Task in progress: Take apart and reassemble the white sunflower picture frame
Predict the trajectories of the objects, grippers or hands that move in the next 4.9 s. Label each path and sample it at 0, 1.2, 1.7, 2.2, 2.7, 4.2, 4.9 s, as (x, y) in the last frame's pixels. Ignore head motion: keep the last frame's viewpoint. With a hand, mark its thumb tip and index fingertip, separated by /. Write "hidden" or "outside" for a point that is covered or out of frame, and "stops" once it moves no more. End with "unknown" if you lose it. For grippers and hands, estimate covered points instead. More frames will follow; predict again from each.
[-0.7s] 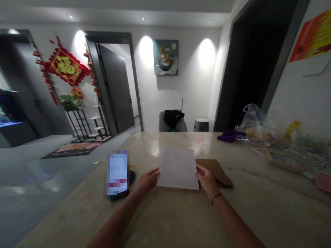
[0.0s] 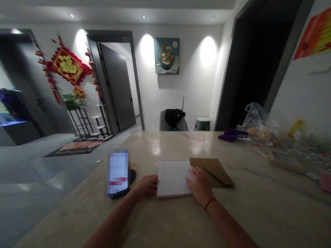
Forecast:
sunflower print: (175, 178) (175, 177) (176, 176) (176, 176) (176, 175) (182, 161) (171, 162)
left hand: (161, 178)/(163, 180) (160, 178)/(162, 178) (162, 180)/(165, 178) (165, 179)/(166, 176) (167, 179)/(164, 173) (164, 174)/(163, 172) (161, 169)/(160, 168)
right hand: (188, 177)/(186, 170) (177, 188)/(179, 176) (177, 189)/(179, 176) (176, 190)/(180, 176) (174, 194)/(177, 179) (196, 165)/(194, 163) (190, 170)/(188, 167)

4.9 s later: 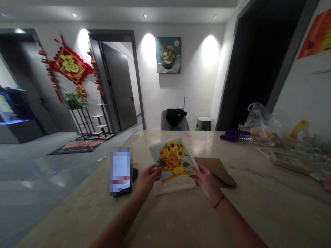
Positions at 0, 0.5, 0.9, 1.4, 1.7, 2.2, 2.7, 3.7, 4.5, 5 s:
sunflower print: (173, 161) (169, 158) (170, 158) (169, 157) (173, 160) (181, 169) (173, 174) (175, 177) hidden hidden
brown backing board with stand: (214, 172) (214, 172) (214, 172) (214, 172) (214, 172) (214, 172) (214, 172) (200, 167) (179, 179) (180, 179)
left hand: (163, 168)/(162, 167) (158, 164)/(158, 165) (159, 165)/(158, 164) (160, 166)/(159, 166) (161, 167)/(161, 166) (155, 169)/(153, 167) (161, 177)/(157, 173) (158, 177)/(160, 174) (163, 178)/(164, 177) (163, 179)/(163, 170)
right hand: (192, 169)/(190, 167) (193, 170)/(193, 168) (195, 169)/(196, 167) (194, 168)/(196, 165) (197, 166)/(197, 162) (199, 172)/(199, 172) (188, 178)/(187, 168) (207, 168)/(206, 164) (187, 182)/(183, 176) (187, 183)/(183, 178)

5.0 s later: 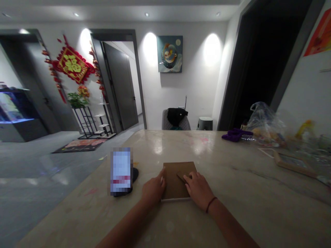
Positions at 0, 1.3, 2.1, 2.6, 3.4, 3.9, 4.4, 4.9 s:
white picture frame: (179, 184) (181, 182) (180, 176) (177, 166) (179, 165) (178, 170) stops
brown backing board with stand: (180, 180) (181, 179) (180, 173) (177, 165) stops
left hand: (164, 179)/(163, 170) (173, 196)/(165, 174) (171, 190)/(165, 172) (162, 175)/(164, 169) (169, 184)/(170, 169) (167, 185)/(175, 179) (158, 172)/(157, 155) (158, 176)/(161, 173)
right hand: (187, 184)/(184, 178) (194, 179)/(193, 171) (195, 174)/(194, 167) (194, 175)/(194, 168) (191, 173)/(193, 172) (192, 173)/(193, 170) (207, 176)/(203, 156) (201, 176)/(196, 174)

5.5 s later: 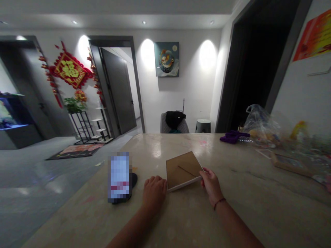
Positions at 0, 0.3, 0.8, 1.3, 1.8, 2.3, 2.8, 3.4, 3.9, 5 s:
white picture frame: (184, 172) (182, 166) (167, 167) (172, 168) (178, 171) (179, 171) (179, 171) (180, 168) (180, 167) (175, 160)
brown backing board with stand: (184, 170) (180, 164) (156, 176) hidden hidden hidden hidden hidden hidden (176, 161)
left hand: (166, 182)/(166, 185) (174, 190)/(174, 177) (165, 180)/(173, 178) (148, 173)/(151, 166) (165, 187)/(162, 175) (151, 168)/(157, 192) (157, 171)/(158, 177) (164, 182)/(164, 178) (166, 183)/(171, 175) (179, 184)/(173, 185)
right hand: (199, 171)/(201, 169) (199, 167)/(195, 161) (179, 184)/(175, 181) (184, 182)/(181, 183) (191, 185)/(186, 182) (208, 163)/(200, 179) (203, 167)/(199, 180) (195, 173)/(196, 177) (188, 183)/(186, 171) (189, 173)/(187, 172)

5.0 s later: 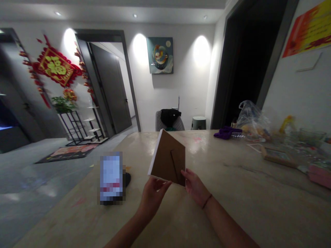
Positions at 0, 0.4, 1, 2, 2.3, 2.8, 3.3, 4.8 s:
white picture frame: (167, 158) (170, 172) (172, 175) (173, 175) (173, 175) (177, 173) hidden (179, 168)
brown backing board with stand: (169, 159) (169, 171) (171, 173) (172, 173) (173, 174) (177, 170) (165, 184) (165, 169)
left hand: (171, 182)/(165, 183) (153, 169)/(157, 173) (156, 177)/(157, 182) (157, 175)/(158, 173) (159, 185)/(160, 172) (164, 188)/(162, 171) (147, 173)/(146, 169) (153, 171)/(152, 173)
right hand: (182, 171)/(180, 170) (186, 169)/(184, 165) (189, 168)/(187, 166) (190, 169)/(188, 167) (191, 168)/(189, 167) (194, 168)/(192, 167) (183, 172)/(181, 170) (198, 166)/(193, 164)

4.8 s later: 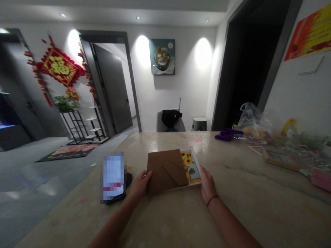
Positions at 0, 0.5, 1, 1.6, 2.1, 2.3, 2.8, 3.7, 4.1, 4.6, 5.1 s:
white picture frame: (181, 169) (187, 169) (191, 169) (174, 177) (174, 177) (170, 174) (168, 174) (167, 175) (168, 174) (168, 175) (171, 176)
sunflower print: (189, 167) (188, 168) (191, 168) (169, 174) (169, 174) (169, 174) (169, 174) (167, 174) (168, 174) (169, 172) (172, 175)
brown backing board with stand: (166, 170) (162, 172) (159, 172) (162, 169) (182, 163) (195, 161) (202, 166) (206, 172) stops
left hand: (154, 171)/(154, 174) (150, 171)/(150, 174) (145, 171)/(146, 172) (147, 172)/(149, 171) (161, 182)/(162, 175) (162, 191)/(165, 182) (160, 188)/(164, 184) (160, 187)/(161, 184) (161, 187)/(164, 182) stops
right hand: (200, 167)/(194, 166) (204, 166)/(199, 167) (208, 166)/(204, 167) (189, 168)/(190, 165) (198, 165)/(196, 160) (210, 163)/(208, 159) (216, 162)/(217, 164) (181, 181)/(181, 174) (178, 184)/(181, 172) (182, 182)/(180, 169) (189, 173)/(188, 171)

